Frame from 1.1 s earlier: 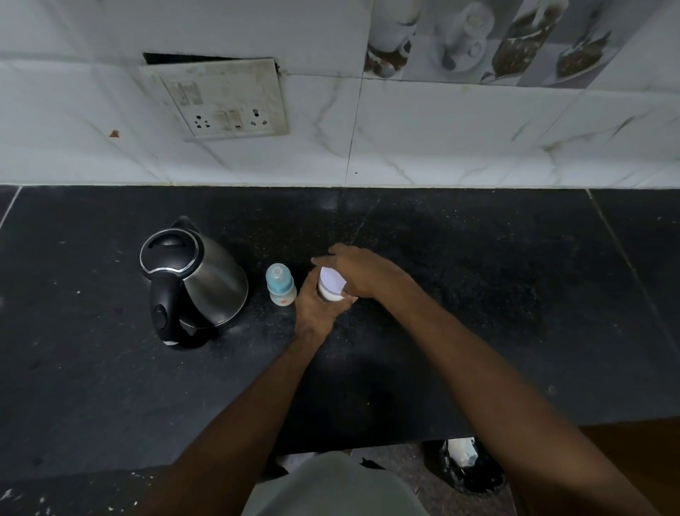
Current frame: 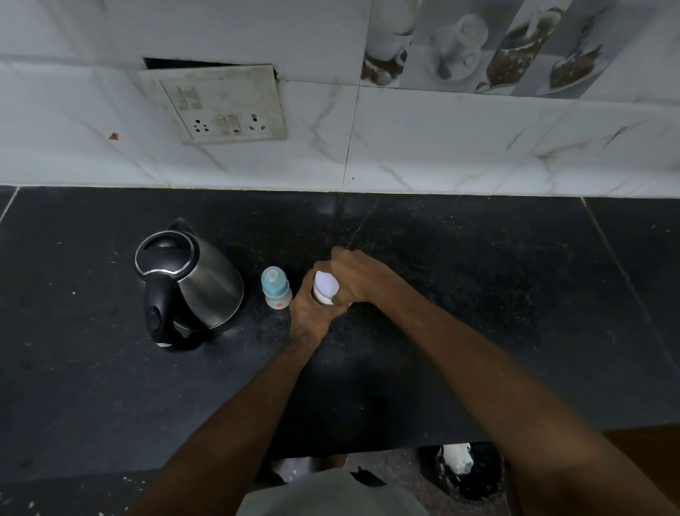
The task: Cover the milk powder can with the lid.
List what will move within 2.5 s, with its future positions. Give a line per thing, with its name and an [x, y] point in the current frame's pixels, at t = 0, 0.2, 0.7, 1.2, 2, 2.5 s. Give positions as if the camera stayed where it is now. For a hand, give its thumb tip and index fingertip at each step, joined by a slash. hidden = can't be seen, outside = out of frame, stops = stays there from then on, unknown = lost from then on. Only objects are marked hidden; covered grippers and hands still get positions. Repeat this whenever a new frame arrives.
left hand: [350, 309]/[322, 274] [350, 307]/[324, 276] [354, 303]/[328, 271] [347, 308]/[329, 276] [345, 335]/[294, 285] [293, 342]/[282, 327]
right hand: [334, 297]/[326, 269] [330, 301]/[314, 269] [329, 302]/[320, 269] [325, 300]/[323, 269] [331, 314]/[334, 268] [340, 306]/[337, 285]

